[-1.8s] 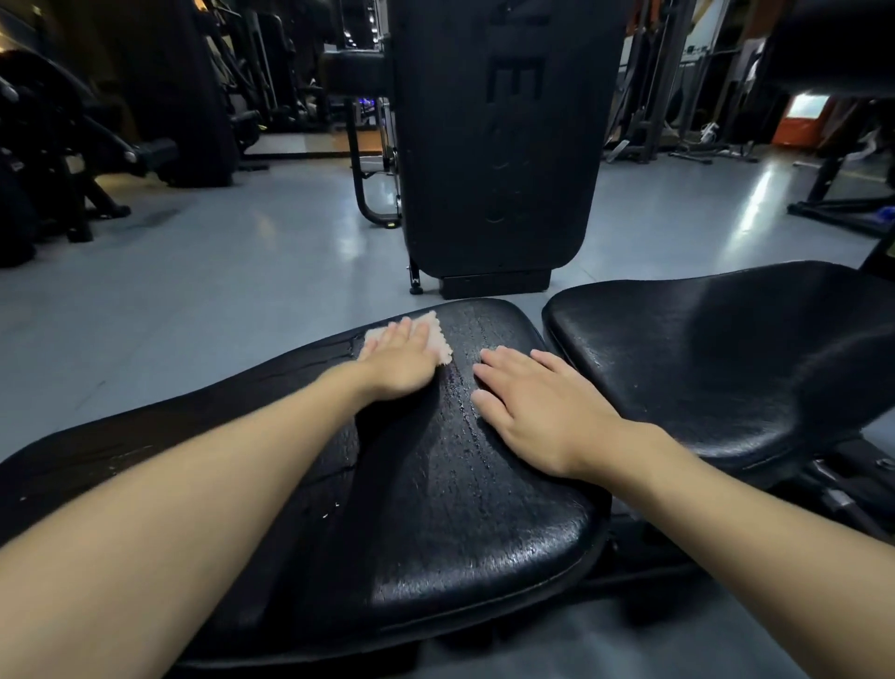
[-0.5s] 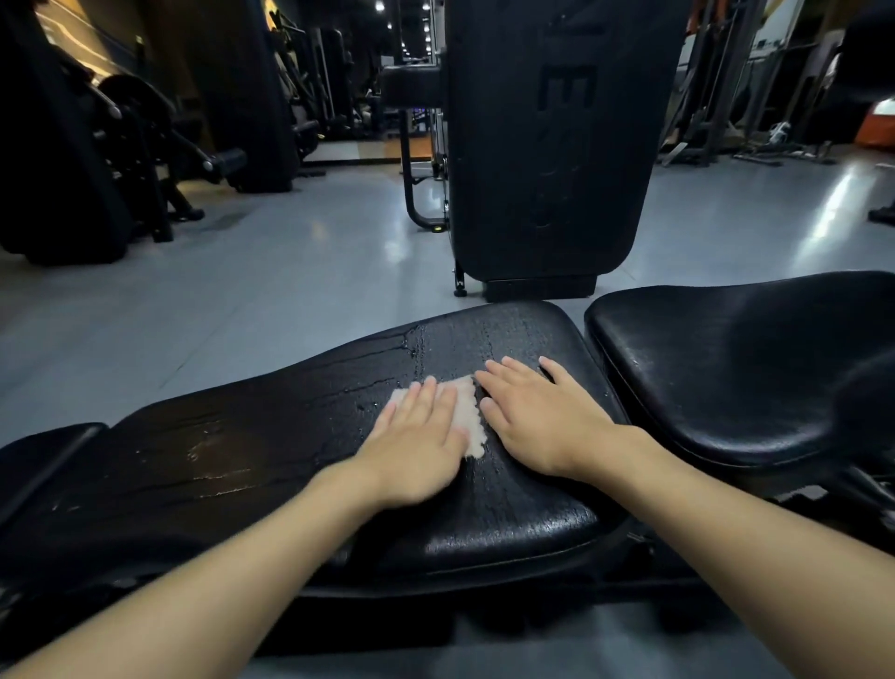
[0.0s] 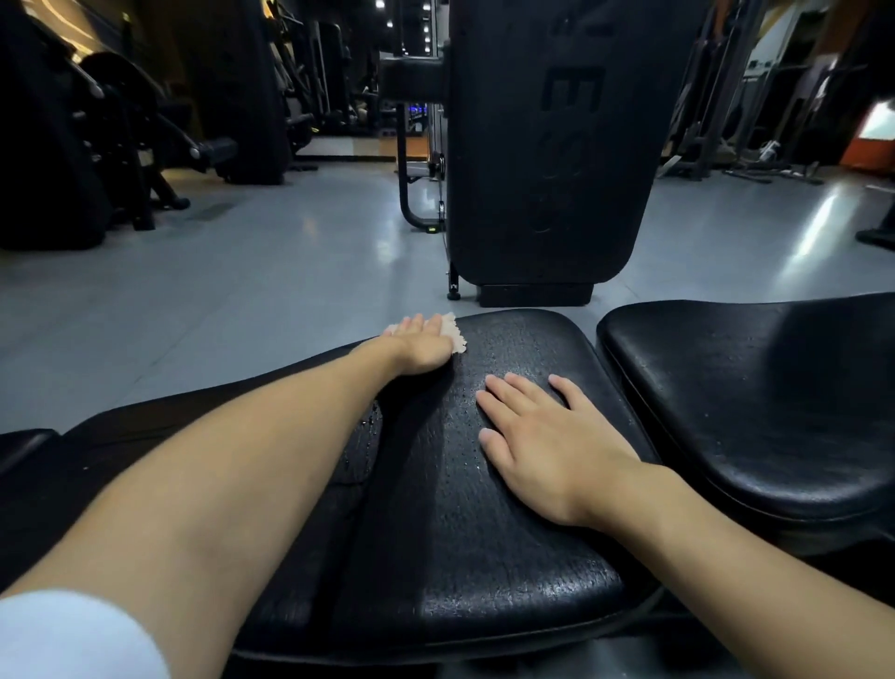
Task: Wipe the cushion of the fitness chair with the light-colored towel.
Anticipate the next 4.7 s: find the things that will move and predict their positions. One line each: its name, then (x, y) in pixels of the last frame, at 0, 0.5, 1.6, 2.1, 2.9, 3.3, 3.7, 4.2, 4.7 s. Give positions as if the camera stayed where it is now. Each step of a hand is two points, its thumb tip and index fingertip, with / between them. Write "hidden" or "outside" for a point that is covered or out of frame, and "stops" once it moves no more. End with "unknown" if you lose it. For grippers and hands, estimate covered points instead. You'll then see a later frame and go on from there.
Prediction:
light-colored towel: (434, 333) (422, 451) (393, 342) (378, 463) (364, 406) (367, 352) (324, 499) (310, 517) (339, 360)
left hand: (438, 340)/(430, 315) (439, 466)/(435, 412) (405, 347)/(402, 324) (398, 481)/(400, 425) (379, 417)/(385, 373) (377, 360)/(380, 336) (344, 517)/(356, 450) (326, 533)/(337, 465) (349, 369)/(352, 341)
right hand: (482, 419)/(477, 380) (483, 423)/(477, 383) (453, 427)/(441, 390) (452, 426)/(440, 391) (415, 437)/(407, 403) (411, 438)/(403, 401) (408, 437)/(403, 401) (371, 456)/(367, 419) (360, 454)/(363, 412)

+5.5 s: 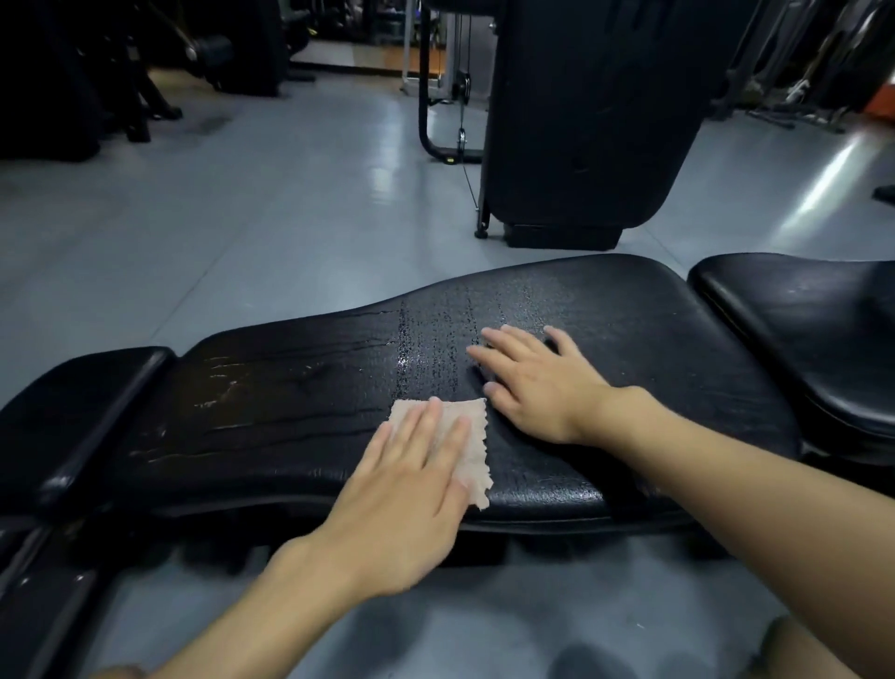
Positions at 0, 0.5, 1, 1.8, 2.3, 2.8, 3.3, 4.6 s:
light-colored towel: (442, 448) (424, 341) (414, 334) (391, 384) (385, 321) (364, 453) (361, 337) (333, 343)
left hand: (460, 470)/(462, 405) (436, 352)/(435, 316) (428, 345)/(423, 312) (406, 384)/(410, 342) (402, 325)/(398, 299) (385, 459)/(389, 401) (376, 339)/(377, 309) (341, 346)/(342, 316)
right hand: (487, 378)/(473, 347) (485, 377)/(463, 345) (480, 376)/(462, 344) (451, 377)/(440, 343) (451, 373)/(438, 342) (441, 375)/(430, 339) (416, 382)/(404, 349) (378, 384)/(366, 350)

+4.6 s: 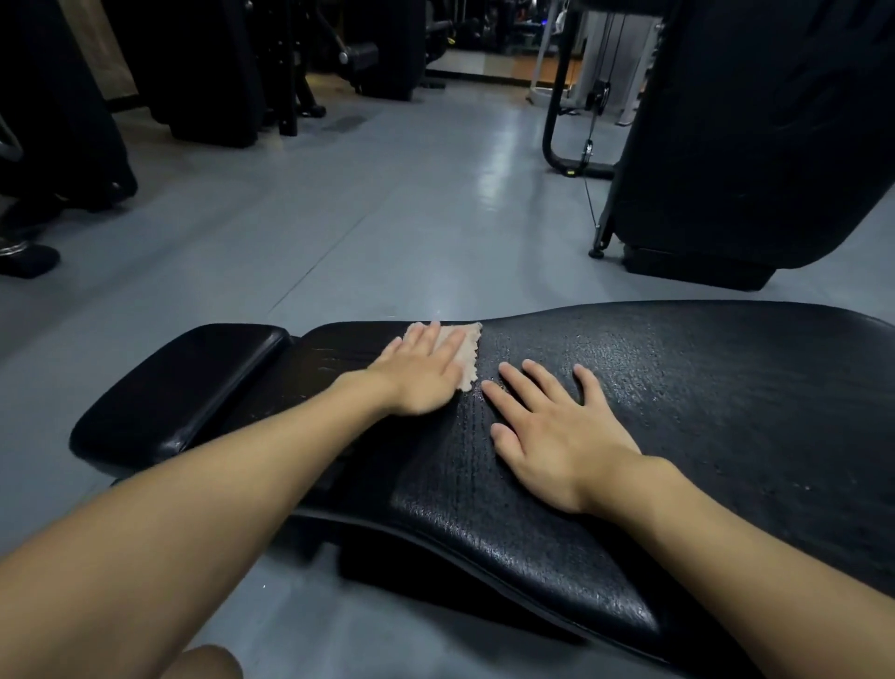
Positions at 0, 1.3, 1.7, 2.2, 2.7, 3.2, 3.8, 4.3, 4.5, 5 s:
light-colored towel: (445, 354) (412, 364) (402, 365) (352, 481) (384, 348) (359, 395) (336, 400) (339, 369) (285, 440) (312, 381)
left hand: (454, 360)/(457, 326) (428, 365)/(430, 332) (417, 367)/(420, 334) (364, 505)/(373, 429) (398, 355)/(397, 324) (371, 405)/(380, 363) (343, 409)/(358, 366) (343, 379)/(354, 343) (287, 455)/(304, 399) (323, 385)/(335, 350)
right hand: (502, 420)/(484, 371) (463, 417)/(451, 373) (465, 416)/(451, 374) (436, 418)/(429, 377) (433, 425)/(426, 377) (392, 412)/(390, 366) (334, 411)/(380, 374) (341, 420)/(373, 373) (341, 425)/(374, 377) (334, 422)/(362, 374)

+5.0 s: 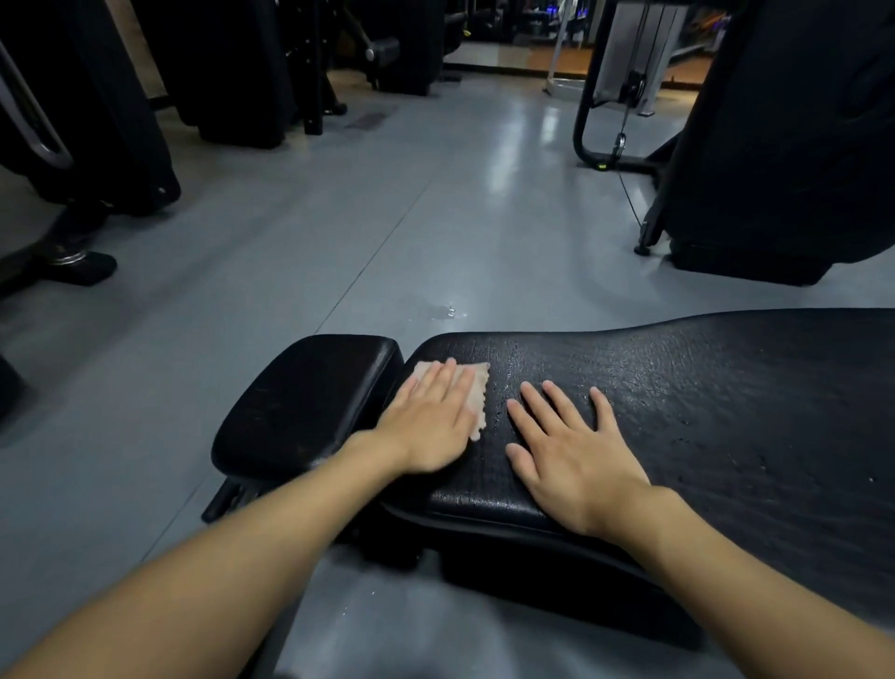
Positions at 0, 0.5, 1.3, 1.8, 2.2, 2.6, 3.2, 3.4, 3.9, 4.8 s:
light-colored towel: (452, 396) (436, 382) (427, 448) (456, 384) (454, 351) (566, 349) (734, 328) (805, 328) outside (802, 381)
left hand: (469, 401)/(467, 363) (457, 390)/(450, 355) (424, 399)/(441, 400) (425, 432)/(416, 383) (447, 454)/(421, 384) (484, 445)/(465, 373) (721, 460)/(692, 364) (706, 458)/(719, 357) (773, 482)/(743, 367) (646, 448)/(602, 369)
right hand: (517, 442)/(509, 390) (516, 445)/(508, 391) (471, 430)/(485, 350) (453, 388)/(466, 383) (426, 360)/(428, 335) (550, 353)/(551, 322) (710, 325)/(708, 301) (780, 321)/(778, 297) outside (775, 367)/(785, 335)

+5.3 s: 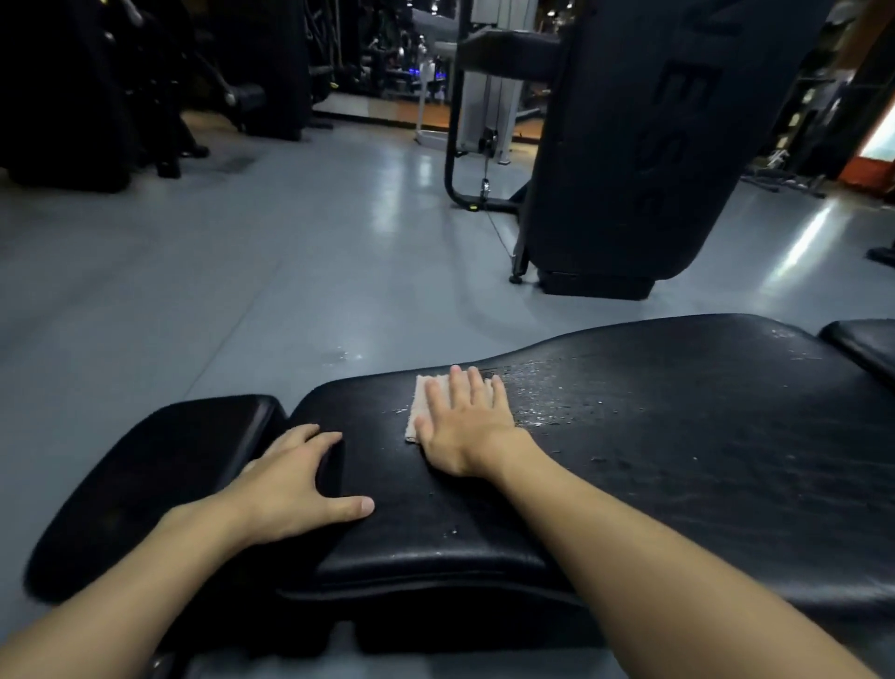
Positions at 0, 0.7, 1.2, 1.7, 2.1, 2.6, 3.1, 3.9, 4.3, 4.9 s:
light-colored towel: (447, 407) (296, 474) (439, 441) (634, 429) (779, 410) (883, 436) (741, 464) (319, 507) (395, 537) (886, 537)
left hand: (376, 504)/(342, 424) (309, 563)/(248, 476) (416, 528)/(385, 449) (626, 528)/(581, 439) (640, 523)/(610, 436) (640, 521)/(610, 432) (519, 471)/(530, 444) (276, 476)/(268, 470) (341, 455)/(356, 468) (632, 535)/(619, 487)
right hand: (423, 414)/(435, 375) (267, 480)/(269, 436) (418, 452)/(406, 410) (606, 427)/(599, 383) (756, 408)/(749, 371) (869, 425)/(864, 389) (700, 457)/(701, 411) (268, 528)/(287, 467) (367, 559)/(381, 500) (881, 534)/(856, 474)

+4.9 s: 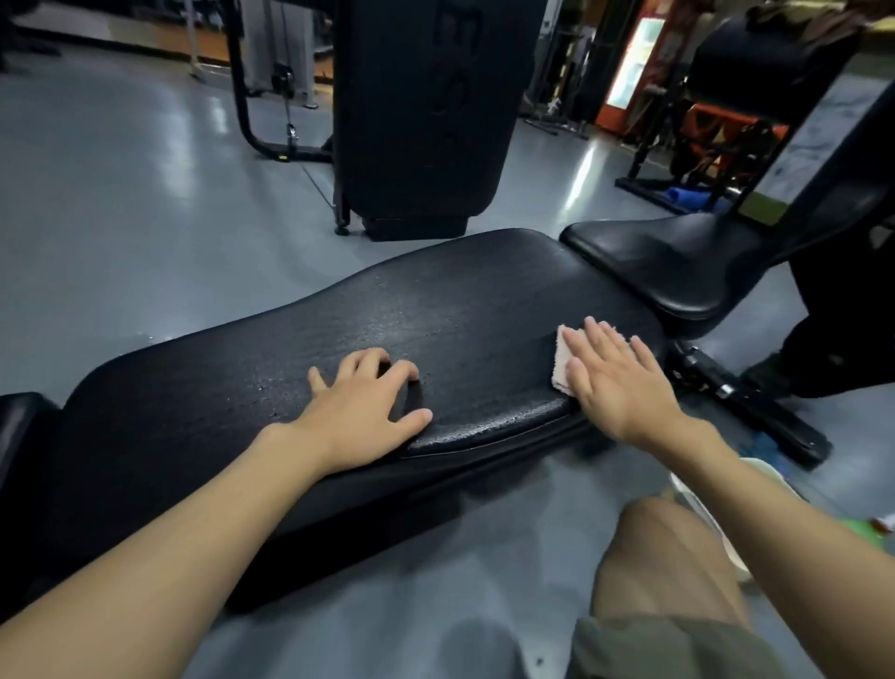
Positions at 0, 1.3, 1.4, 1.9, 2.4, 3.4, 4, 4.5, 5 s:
light-colored towel: (585, 360) (217, 495) (177, 514) (261, 483) (249, 483) (421, 441) (517, 418) (565, 376) (590, 370)
left hand: (429, 407)/(420, 377) (207, 528)/(213, 459) (163, 549)/(171, 477) (266, 502)/(255, 433) (250, 511)/(235, 434) (423, 460)/(406, 397) (521, 445)/(501, 371) (437, 359)/(451, 337) (484, 368)/(481, 336)
right hand: (579, 358)/(569, 325) (323, 397)/(315, 365) (323, 398)/(315, 365) (344, 371)/(332, 343) (395, 356)/(390, 328) (520, 339)/(509, 314) (614, 358)/(600, 330) (540, 384)/(535, 364) (567, 377)/(569, 345)

